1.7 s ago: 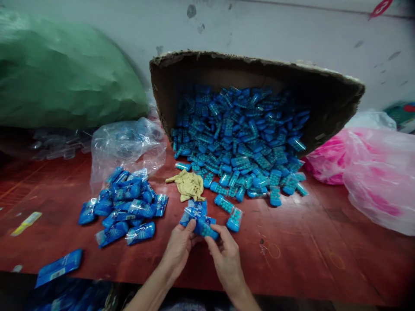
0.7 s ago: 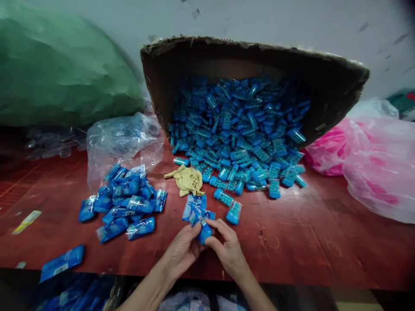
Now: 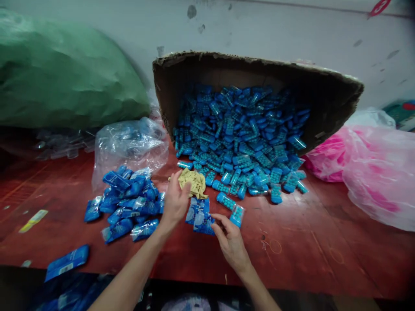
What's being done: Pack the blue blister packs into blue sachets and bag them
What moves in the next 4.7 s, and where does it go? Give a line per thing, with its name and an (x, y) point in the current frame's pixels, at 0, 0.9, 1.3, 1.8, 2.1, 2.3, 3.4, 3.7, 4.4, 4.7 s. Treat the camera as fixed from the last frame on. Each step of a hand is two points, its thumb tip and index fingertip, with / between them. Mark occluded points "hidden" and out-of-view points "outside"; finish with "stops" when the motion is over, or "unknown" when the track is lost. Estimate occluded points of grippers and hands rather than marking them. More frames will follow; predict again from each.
blue printed sachet: (203, 223) (202, 227) (200, 224) (201, 224) (200, 225) (199, 223) (201, 223) (200, 224) (202, 233) (202, 234)
left hand: (186, 182)/(181, 174) (193, 220)/(194, 209) (197, 225)/(192, 214) (197, 230)/(196, 218) (194, 228)/(194, 219) (195, 225)/(191, 215) (206, 215)/(203, 222) (206, 220)/(203, 223) (197, 223)/(195, 232) (194, 226)/(191, 237)
right hand: (214, 225)/(209, 218) (213, 222)/(212, 221) (210, 223)/(206, 223) (211, 222)/(210, 225) (211, 222)/(211, 223) (211, 219)/(209, 222) (208, 215)/(206, 222) (205, 220)/(206, 225) (232, 214)/(234, 215) (234, 219)/(234, 210)

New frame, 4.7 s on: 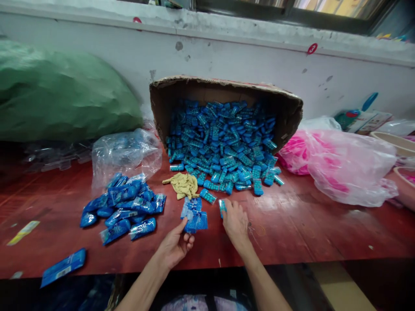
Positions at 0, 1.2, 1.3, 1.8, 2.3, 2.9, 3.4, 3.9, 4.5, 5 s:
blue printed sachet: (196, 221) (197, 221) (196, 221) (198, 224) (195, 224) (198, 227) (199, 225) (133, 187) stops
blue blister pack: (223, 208) (219, 212) (215, 214) (210, 226) (200, 228) hidden hidden hidden hidden hidden
left hand: (188, 218)/(187, 228) (190, 221)/(190, 228) (189, 219)/(189, 227) (190, 218)/(191, 225) (192, 218)/(193, 220) (198, 226)/(203, 222) (200, 223)/(204, 222) (146, 197)/(130, 190) (186, 199)/(189, 190) (185, 195)/(187, 190)
right hand: (224, 210)/(223, 203) (218, 212)/(217, 205) (216, 214)/(214, 207) (209, 223)/(207, 219) (201, 233)/(197, 219) (200, 252)/(197, 211) (199, 235)/(199, 213) (200, 210)/(198, 204) (192, 199)/(189, 200) (203, 220)/(200, 220)

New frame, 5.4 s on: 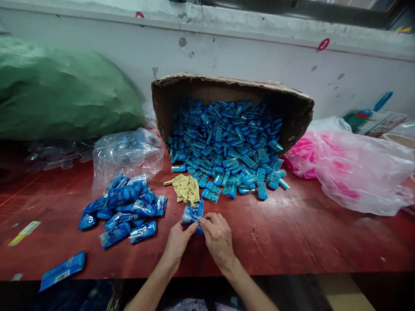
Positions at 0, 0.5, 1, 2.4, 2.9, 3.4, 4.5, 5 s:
blue printed sachet: (192, 217) (193, 216) (196, 210) (198, 224) stops
blue blister pack: (210, 195) (210, 195) (210, 195) (214, 203) (216, 206) (212, 219) (215, 222) (214, 229)
left hand: (196, 222)/(194, 219) (198, 217)/(196, 218) (202, 211)/(200, 213) (193, 221)/(191, 228) (189, 219)/(189, 227) (189, 217)/(191, 226) stops
right hand: (203, 222)/(198, 218) (198, 217)/(199, 222) (203, 211)/(202, 219) (214, 209)/(212, 200) (215, 208)/(214, 194) (212, 226)/(216, 206) (215, 228)/(224, 216) (213, 238)/(223, 224)

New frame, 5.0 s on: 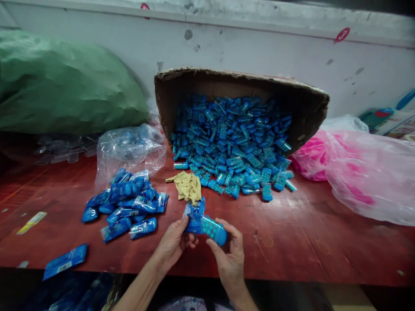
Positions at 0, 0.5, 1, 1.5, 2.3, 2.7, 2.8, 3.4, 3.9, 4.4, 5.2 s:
blue printed sachet: (195, 223) (196, 221) (196, 222) (201, 222) (203, 230) (205, 232) (206, 232) (202, 224) (202, 226) stops
left hand: (190, 216)/(192, 227) (190, 216)/(194, 228) (191, 216)/(195, 227) (197, 214)/(199, 216) (203, 223)/(209, 219) (206, 227)/(210, 228) (206, 226)/(208, 227) (204, 219)/(207, 221) (198, 214)/(201, 215) (204, 225)/(210, 222) (204, 227)/(207, 226)
right hand: (213, 239)/(224, 225) (215, 236)/(225, 222) (214, 238)/(223, 223) (206, 238)/(213, 227) (202, 250)/(212, 214) (204, 252)/(208, 216) (206, 249)/(210, 217) (209, 237)/(209, 224) (208, 238)/(213, 221) (208, 245)/(215, 216) (212, 234)/(208, 219)

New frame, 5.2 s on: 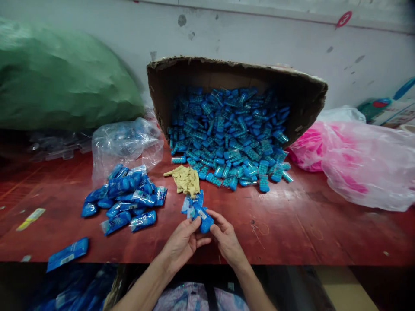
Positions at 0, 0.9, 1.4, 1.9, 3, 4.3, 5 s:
blue printed sachet: (202, 219) (199, 221) (201, 219) (196, 223) (198, 223) (198, 227) (198, 228)
left hand: (202, 218)/(205, 217) (202, 220)/(204, 217) (197, 213)/(196, 210) (187, 213)/(187, 224) (198, 220)/(201, 222) (199, 221)/(202, 226) (195, 219)/(201, 228)
right hand: (210, 224)/(206, 211) (206, 229)/(207, 213) (208, 224)/(208, 216) (199, 232)/(202, 217) (207, 227)/(208, 220) (205, 231)/(204, 222) (202, 234)/(202, 223)

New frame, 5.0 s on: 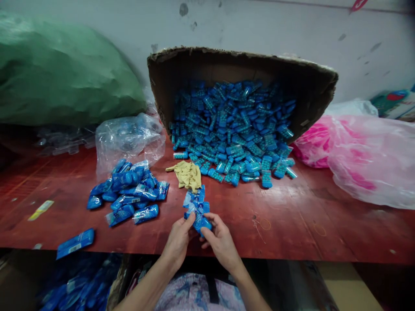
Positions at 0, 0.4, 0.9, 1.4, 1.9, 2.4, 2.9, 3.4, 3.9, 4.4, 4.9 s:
blue printed sachet: (200, 221) (201, 220) (199, 219) (199, 223) (200, 221) (200, 227) (201, 221) (196, 217) (200, 222) (196, 228) (189, 228)
left hand: (196, 212)/(202, 221) (197, 211)/(202, 218) (199, 213)/(202, 217) (198, 221)/(201, 220) (200, 219)/(203, 222) (200, 226)/(206, 221) (202, 219)/(208, 219) (197, 214)/(198, 207) (195, 218)/(194, 206) (186, 222)/(188, 214) (178, 221)/(181, 217)
right hand: (203, 227)/(203, 216) (201, 233)/(202, 214) (200, 235)/(201, 212) (203, 240)/(200, 216) (205, 237)/(201, 218) (204, 246)/(201, 216) (205, 238)/(203, 214) (199, 225)/(201, 213) (205, 226)/(201, 222) (203, 230)/(196, 221) (194, 235)/(194, 221)

